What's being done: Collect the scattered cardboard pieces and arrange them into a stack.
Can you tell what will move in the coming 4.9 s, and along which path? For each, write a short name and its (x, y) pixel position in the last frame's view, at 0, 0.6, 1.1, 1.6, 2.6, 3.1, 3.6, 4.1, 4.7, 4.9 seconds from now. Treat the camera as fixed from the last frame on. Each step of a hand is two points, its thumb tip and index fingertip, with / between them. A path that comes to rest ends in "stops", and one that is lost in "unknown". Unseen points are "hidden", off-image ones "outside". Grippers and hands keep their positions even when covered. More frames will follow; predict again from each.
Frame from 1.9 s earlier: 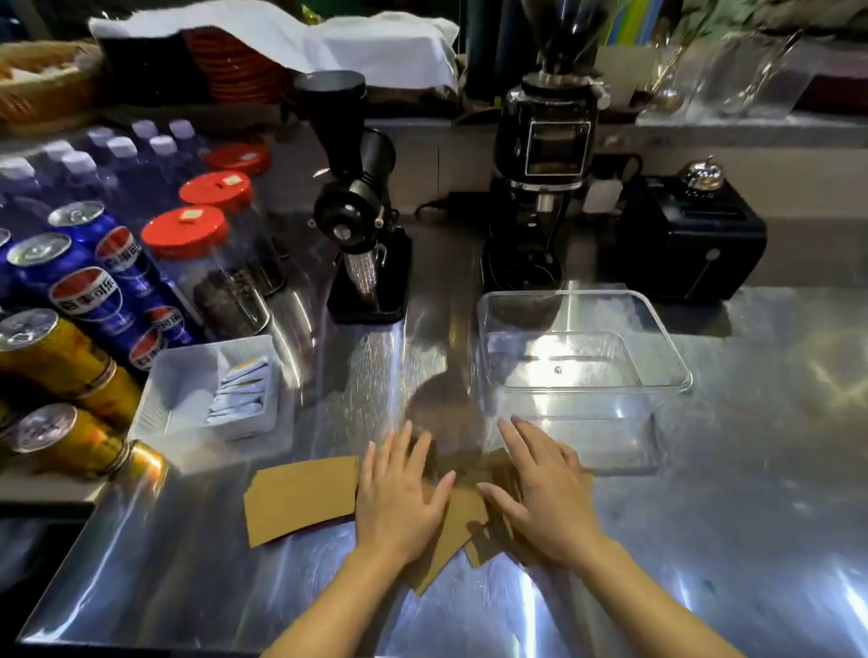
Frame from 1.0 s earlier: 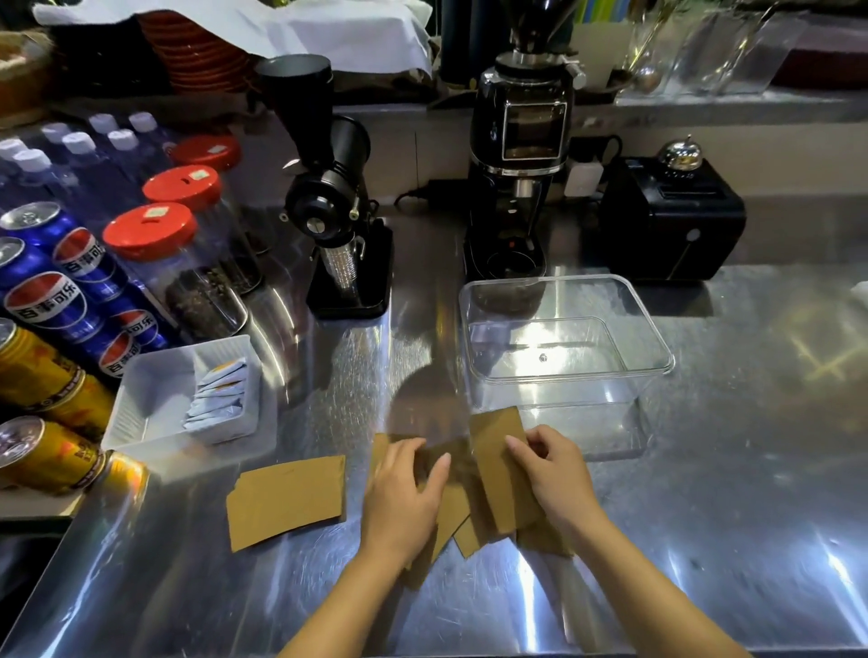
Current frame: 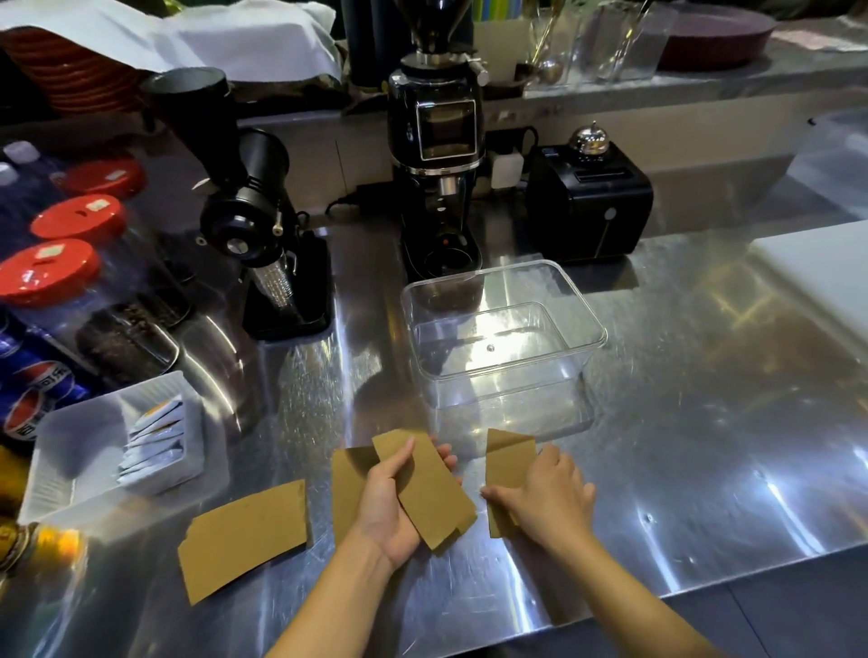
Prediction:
stack of brown cardboard sleeves: (423, 487) (407, 495) (342, 499) (304, 520) (335, 530) (319, 523) (266, 533) (243, 546) (303, 528) (312, 530)
brown cardboard sleeve: (509, 480) (443, 476) hidden hidden hidden hidden hidden hidden hidden hidden
brown cardboard sleeve: (394, 535) (394, 535) (394, 535) (394, 535) (363, 471) hidden hidden hidden hidden hidden
brown cardboard sleeve: (353, 491) (353, 491) (353, 491) (353, 491) (353, 491) (353, 491) (353, 491) (342, 497) (303, 530) hidden
left hand: (422, 438)/(444, 439) (419, 435)/(453, 444) (344, 456)/(363, 449) (303, 467)/(324, 466) (371, 492)/(374, 477) (330, 483)/(349, 477) (286, 503)/(287, 472) (258, 505)/(258, 484) (307, 479)/(340, 479) (327, 492)/(352, 477)
right hand: (483, 480)/(541, 455) (438, 455)/(442, 451) (402, 479)/(408, 463) (422, 544)/(400, 486) (388, 457)/(390, 440) (357, 505)/(363, 511) (346, 471)/(393, 458) (341, 518)/(377, 467) (319, 516)/(332, 491) (327, 505)/(341, 495)

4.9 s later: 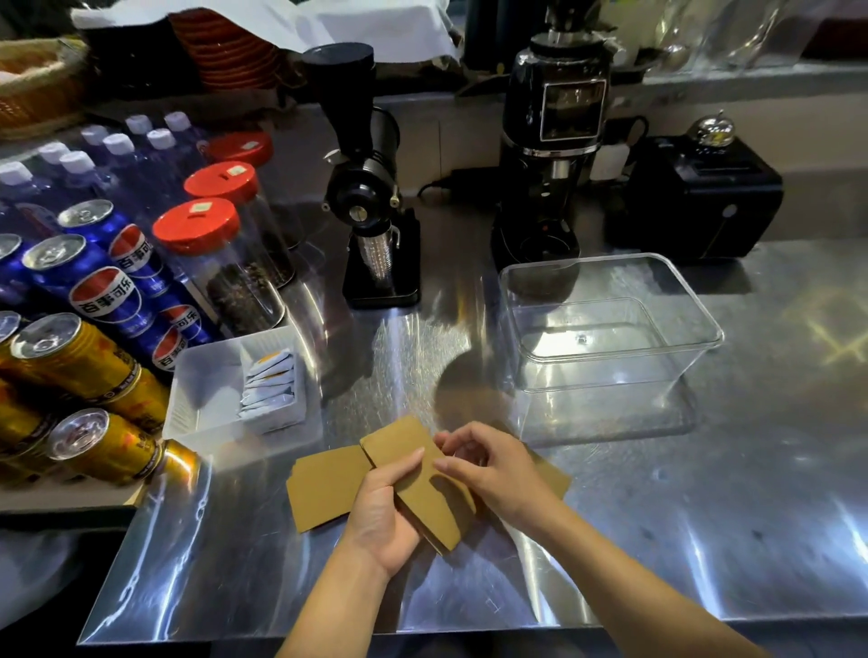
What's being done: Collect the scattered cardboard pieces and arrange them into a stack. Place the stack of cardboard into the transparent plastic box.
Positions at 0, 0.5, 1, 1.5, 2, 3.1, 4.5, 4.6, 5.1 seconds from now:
stack of brown cardboard sleeves: (419, 482) (433, 493) (451, 504) (471, 507) (507, 467) (526, 465) (356, 466) (344, 470) (344, 478)
brown cardboard sleeve: (545, 476) (512, 463) (529, 458) hidden hidden hidden hidden hidden hidden
left hand: (431, 450)/(455, 440) (448, 458)/(457, 452) (464, 450)/(477, 464) (490, 487)/(487, 468) (520, 482)/(498, 443) (478, 431)/(499, 437) (327, 462)/(321, 455) (314, 462)/(306, 456) (315, 475)/(287, 474)
right hand: (429, 462)/(442, 456) (507, 475)/(538, 450) (522, 441)/(542, 453) (488, 477)/(502, 463) (515, 471)/(515, 447) (561, 431)/(549, 443) (385, 449)/(396, 442) (372, 451)/(385, 445) (361, 461)/(390, 442)

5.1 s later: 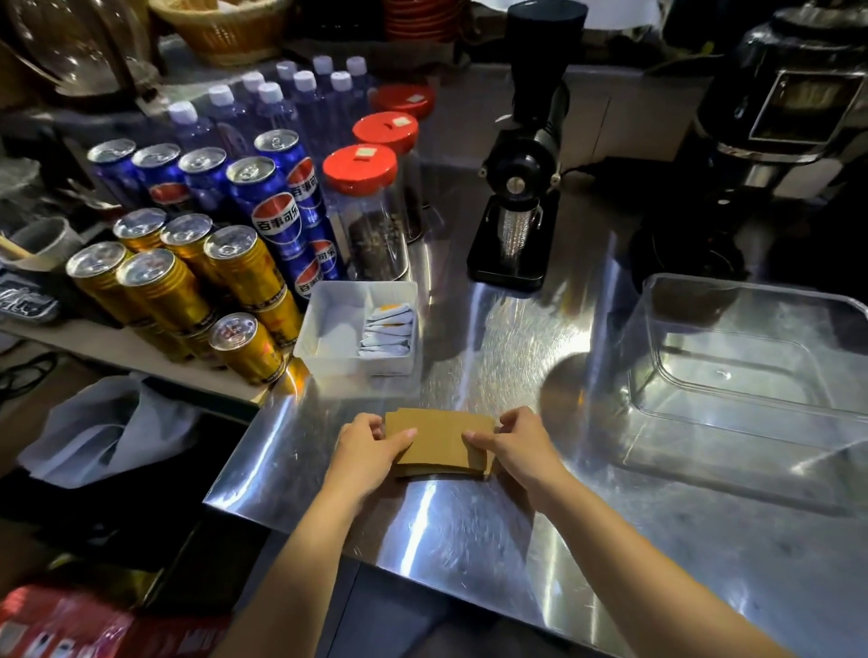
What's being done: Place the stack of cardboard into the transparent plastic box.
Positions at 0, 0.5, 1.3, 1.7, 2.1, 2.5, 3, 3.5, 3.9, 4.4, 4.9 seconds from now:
stack of brown cardboard sleeves: (439, 440) (444, 443) (457, 446) (466, 448) (457, 449) (456, 447) (466, 444) (520, 387) (692, 295) (754, 320) (735, 330)
left hand: (413, 428)/(385, 418) (421, 449)/(416, 423) (413, 409)/(435, 424) (419, 413)/(444, 428) (443, 469)/(422, 419) (433, 471)/(429, 435) (430, 471)/(429, 432) (479, 406)/(475, 365) (632, 310)/(640, 270) (721, 319)/(714, 314) (698, 327)/(694, 327)
right hand: (462, 429)/(493, 420) (457, 464)/(469, 435) (493, 402)/(486, 429) (502, 412)/(493, 433) (503, 407)/(496, 435) (498, 406)/(491, 432) (506, 467)/(503, 420) (564, 411)/(580, 376) (748, 320)/(783, 288) (811, 329)/(819, 319) (779, 343)/(793, 339)

